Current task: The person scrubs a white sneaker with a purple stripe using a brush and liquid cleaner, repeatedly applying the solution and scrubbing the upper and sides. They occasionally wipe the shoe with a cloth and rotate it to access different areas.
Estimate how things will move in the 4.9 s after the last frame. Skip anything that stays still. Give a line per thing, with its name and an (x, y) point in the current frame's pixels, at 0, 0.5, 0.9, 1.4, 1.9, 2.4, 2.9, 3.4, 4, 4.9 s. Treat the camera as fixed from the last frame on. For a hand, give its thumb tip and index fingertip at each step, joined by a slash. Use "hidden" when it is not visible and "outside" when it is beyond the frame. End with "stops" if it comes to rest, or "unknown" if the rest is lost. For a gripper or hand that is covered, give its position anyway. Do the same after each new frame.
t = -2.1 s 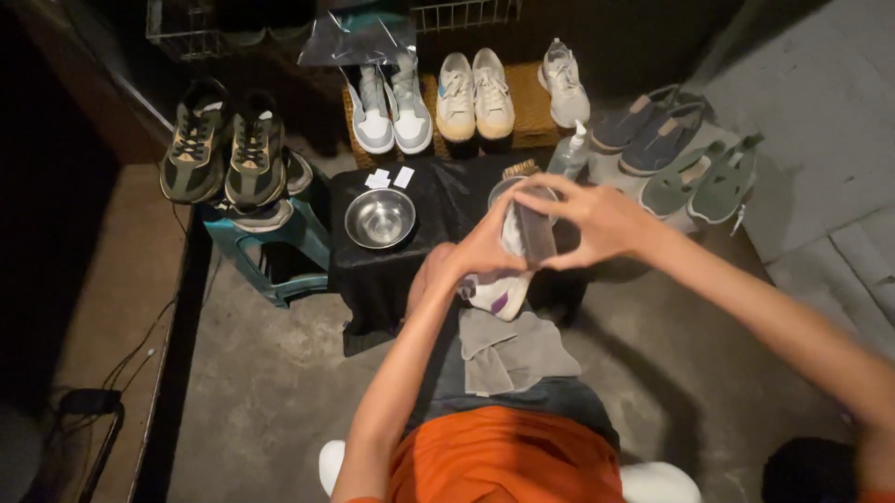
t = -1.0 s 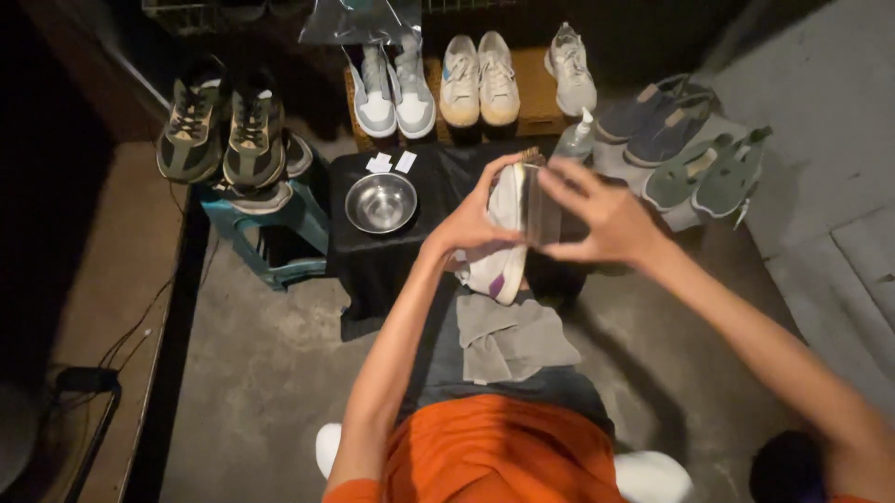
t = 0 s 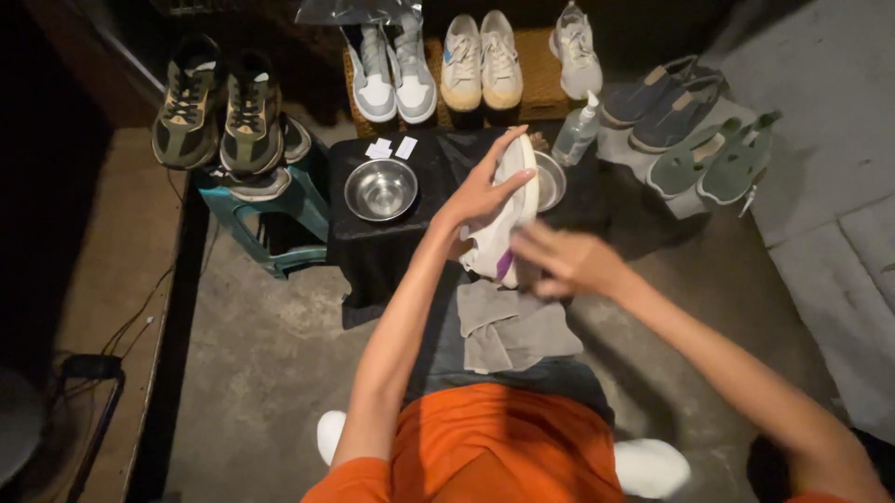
dark rectangular scrub brush: (527, 258) (538, 234) (523, 274) (543, 234) (528, 244) (517, 278) (516, 299) (531, 255) (515, 275) (530, 253)
left hand: (535, 171)/(527, 122) (543, 170)/(532, 124) (535, 169)/(526, 123) (533, 174)/(521, 127) (541, 185)/(516, 122) (547, 183)/(519, 119) (552, 188)/(522, 118) (541, 183)/(508, 120) (537, 184)/(505, 120) (557, 199)/(532, 120)
right hand: (529, 298)/(509, 241) (532, 271)/(541, 206) (521, 308)/(516, 247) (531, 262)/(556, 204) (514, 270)/(545, 215) (511, 311)/(525, 252) (517, 328)/(504, 276) (516, 284)/(541, 223) (514, 308)/(518, 251) (523, 281)/(542, 224)

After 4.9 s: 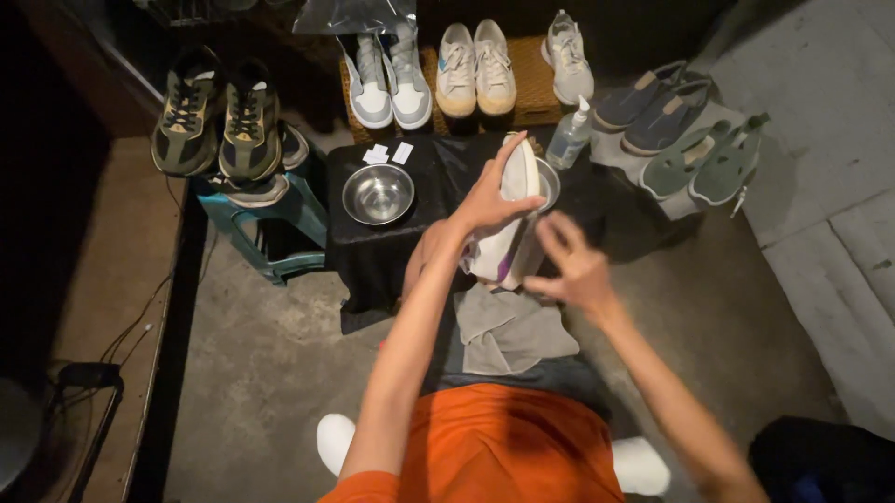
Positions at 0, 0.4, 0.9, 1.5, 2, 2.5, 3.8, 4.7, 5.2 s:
white sneaker with purple stripe: (505, 217) (510, 217) (505, 222) (504, 224) (505, 226) (510, 235) (510, 238) (509, 235) (500, 225)
dark rectangular scrub brush: (527, 253) (526, 252) (546, 238) (542, 229) (549, 205) (550, 212) (546, 195) (546, 215) (549, 235)
left hand: (552, 200)/(527, 123) (556, 200)/(534, 127) (547, 203)/(526, 131) (537, 203)/(525, 133) (533, 221)/(518, 133) (540, 242)/(539, 149) (540, 244)/(531, 154) (538, 240)/(530, 148) (530, 230)/(516, 135)
right hand: (521, 281)/(538, 225) (512, 279)/(544, 226) (532, 267)/(565, 218) (531, 263)/(553, 201) (544, 243)/(550, 174) (545, 252)/(532, 169) (540, 234)/(529, 149) (552, 250)/(532, 186) (555, 270)/(533, 208)

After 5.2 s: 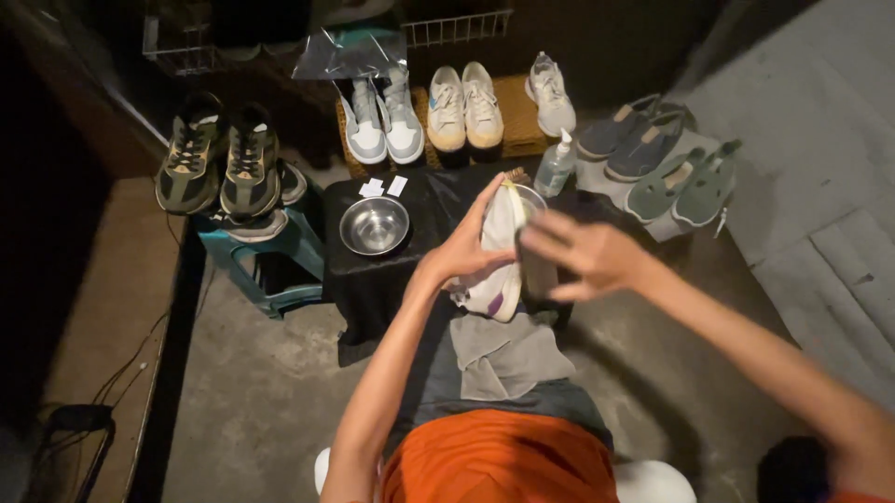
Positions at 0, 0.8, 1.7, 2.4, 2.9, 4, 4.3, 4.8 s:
dark rectangular scrub brush: (538, 263) (535, 247) (522, 290) (518, 274) (527, 267) (515, 279) (524, 270) (528, 278)
left hand: (521, 258)/(503, 170) (512, 252)/(497, 170) (527, 234)/(506, 164) (516, 227)/(487, 162) (518, 227)/(488, 161) (520, 225)/(490, 155) (524, 228)/(496, 156) (525, 236)/(494, 158)
right hand: (546, 296)/(522, 237) (541, 279)/(533, 227) (528, 323)/(513, 269) (511, 307)/(526, 249) (519, 300)/(532, 240) (516, 313)/(516, 252) (517, 304)/(528, 246) (523, 309)/(530, 257)

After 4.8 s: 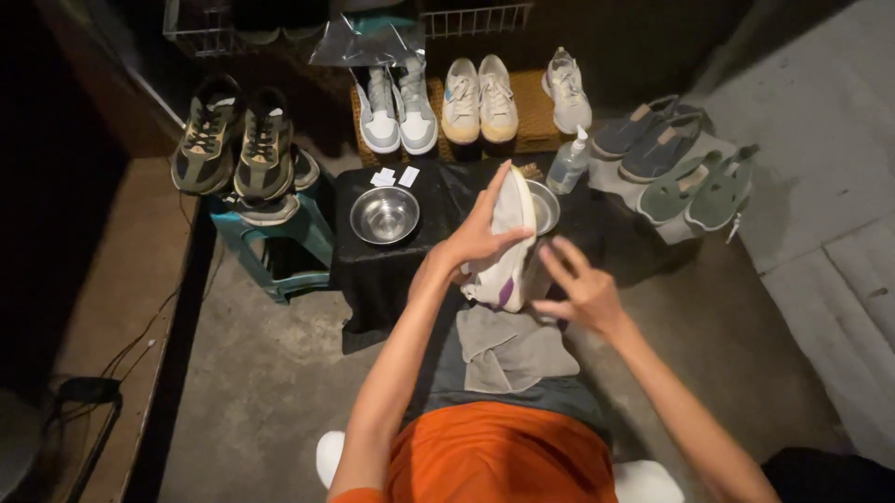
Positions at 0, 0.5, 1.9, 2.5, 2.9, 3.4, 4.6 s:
white sneaker with purple stripe: (503, 242) (505, 245) (512, 258) (505, 249) (505, 245) (502, 239) (499, 238)
dark rectangular scrub brush: (538, 274) (549, 242) (551, 212) (555, 220) (546, 236) (538, 271) (586, 216)
left hand: (538, 231)/(510, 151) (539, 241)/(522, 156) (541, 259)/(536, 172) (530, 248)/(518, 159) (529, 243)/(524, 158) (511, 233)/(501, 157) (509, 239)/(490, 166)
right hand: (531, 304)/(542, 252) (539, 273)/(553, 218) (538, 259)/(534, 171) (542, 268)/(546, 186) (547, 271)/(537, 212) (540, 305)/(533, 253) (565, 233)/(608, 210)

